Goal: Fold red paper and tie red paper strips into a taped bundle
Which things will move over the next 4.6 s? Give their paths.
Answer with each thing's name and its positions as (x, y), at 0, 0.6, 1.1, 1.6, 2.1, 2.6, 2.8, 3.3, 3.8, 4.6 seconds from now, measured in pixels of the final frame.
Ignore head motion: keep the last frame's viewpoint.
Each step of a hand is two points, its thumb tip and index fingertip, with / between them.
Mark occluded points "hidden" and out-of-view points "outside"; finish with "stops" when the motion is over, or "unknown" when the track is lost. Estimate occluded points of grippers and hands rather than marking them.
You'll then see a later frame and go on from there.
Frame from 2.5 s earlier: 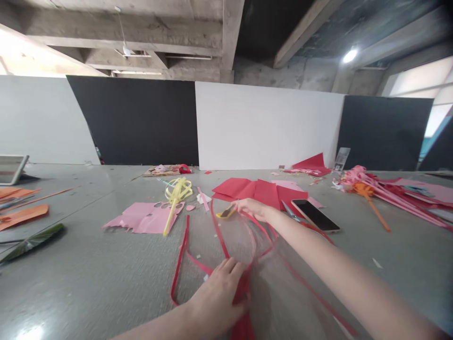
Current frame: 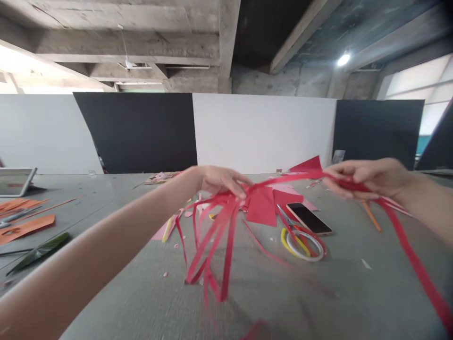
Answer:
bundle of red paper strips: (234, 200) (221, 263) (227, 268) (229, 270) (233, 268) (238, 264) (240, 263) (239, 263) (238, 269) (235, 281)
left hand: (245, 198)/(256, 190) (231, 258)/(229, 262) (240, 260)/(235, 265) (237, 264)/(233, 266) (239, 257)/(237, 254) (239, 255)/(239, 241) (241, 254)/(240, 241) (243, 250)/(244, 246) (244, 256)/(242, 261) (245, 270)/(241, 278)

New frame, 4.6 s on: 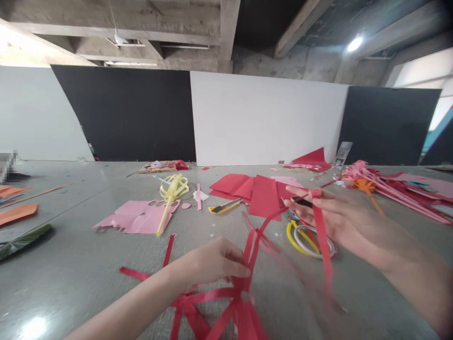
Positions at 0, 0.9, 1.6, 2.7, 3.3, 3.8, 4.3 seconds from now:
bundle of red paper strips: (241, 291) (252, 287) (252, 278) (255, 274) (254, 273) (252, 273) (250, 272)
left hand: (252, 275)/(247, 285) (259, 276)/(260, 271) (259, 259)/(261, 263) (257, 243)/(259, 258) (258, 254)/(265, 258) (253, 233)/(254, 258) (263, 258)/(260, 263)
right hand: (310, 198)/(306, 197) (295, 208)/(296, 209) (278, 247)/(284, 248) (268, 263)/(275, 252) (268, 263)/(272, 255) (267, 265)/(272, 256) (268, 259)/(278, 256)

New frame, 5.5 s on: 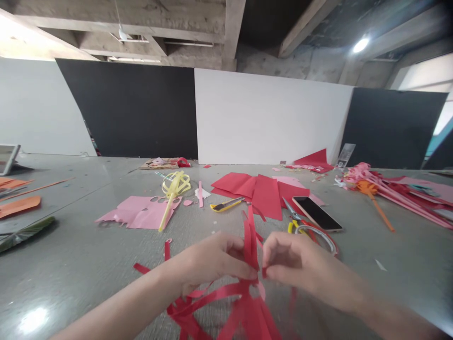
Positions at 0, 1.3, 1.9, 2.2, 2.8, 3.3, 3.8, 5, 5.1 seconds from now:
bundle of red paper strips: (250, 286) (257, 301) (257, 301) (256, 299) (255, 298) (255, 297) (255, 297) (237, 285) (236, 284)
left hand: (256, 278)/(257, 277) (258, 297)/(265, 294) (259, 297)/(264, 295) (259, 290)/(264, 284) (264, 308)/(262, 282) (267, 305)/(258, 286) (266, 302)/(269, 300) (244, 275)/(242, 275) (244, 277)/(243, 276)
right hand: (267, 272)/(268, 269) (273, 296)/(269, 277) (273, 299)/(270, 279) (271, 292)/(270, 276) (268, 278)/(271, 268) (276, 265)/(270, 256) (306, 222)/(294, 220) (323, 264)/(304, 281) (321, 273)/(309, 289)

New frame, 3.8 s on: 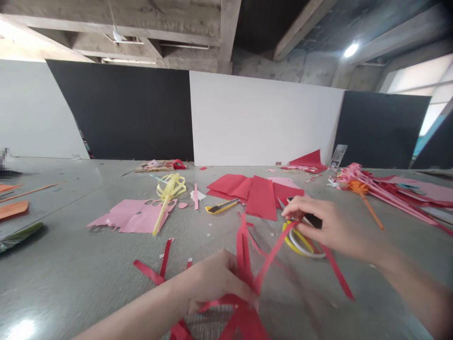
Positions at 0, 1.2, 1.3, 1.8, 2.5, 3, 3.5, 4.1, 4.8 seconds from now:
bundle of red paper strips: (247, 298) (231, 287) (230, 287) (229, 292) (232, 299) (235, 297) (232, 294) (231, 290) (215, 284)
left hand: (258, 304)/(261, 301) (237, 277)/(236, 277) (237, 279)/(236, 278) (237, 287)/(238, 283) (241, 296)/(240, 285) (243, 301)/(244, 284) (244, 287)/(243, 283) (232, 291)/(229, 279) (216, 278)/(216, 249)
right hand: (297, 223)/(286, 221) (315, 263)/(297, 280) (313, 272)/(301, 289) (351, 230)/(354, 239) (266, 237)/(264, 238) (247, 268)/(245, 277) (249, 281)/(249, 290) (247, 278)/(244, 285) (241, 278)/(237, 284)

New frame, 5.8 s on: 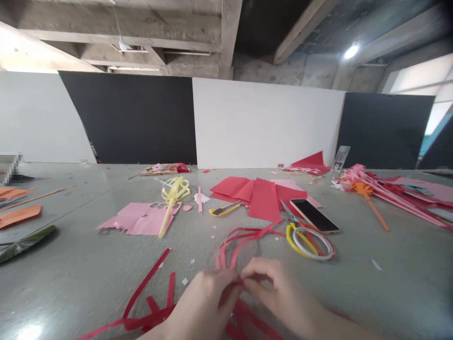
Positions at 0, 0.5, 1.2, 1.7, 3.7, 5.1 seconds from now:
bundle of red paper strips: (232, 293) (229, 294) (226, 287) (224, 287) (227, 290) (225, 292)
left hand: (237, 286)/(238, 301) (243, 290)/(241, 307) (218, 243)/(218, 258) (206, 238)/(205, 238) (229, 297)/(239, 294) (237, 269)/(232, 283)
right hand: (246, 280)/(239, 289) (247, 286)/(239, 295) (251, 266)/(245, 270) (252, 259)/(248, 263) (244, 292)/(236, 302) (244, 281)/(244, 290)

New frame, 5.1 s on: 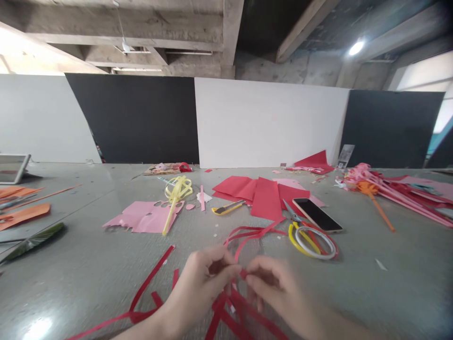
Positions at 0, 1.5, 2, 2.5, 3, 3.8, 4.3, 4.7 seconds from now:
bundle of red paper strips: (228, 288) (236, 289) (241, 293) stops
left hand: (240, 265)/(235, 280) (239, 284)/(243, 283) (239, 285)/(247, 285) (241, 283)/(246, 291) (242, 282)/(246, 291) (241, 282)/(245, 292) (239, 287)/(242, 299) (238, 279)/(239, 288)
right hand: (247, 277)/(246, 287) (251, 278)/(248, 287) (249, 283)/(243, 290) (249, 284)/(247, 296) (249, 284)/(246, 295) (251, 285)/(250, 294) (250, 287)/(252, 297) (250, 282)/(248, 290)

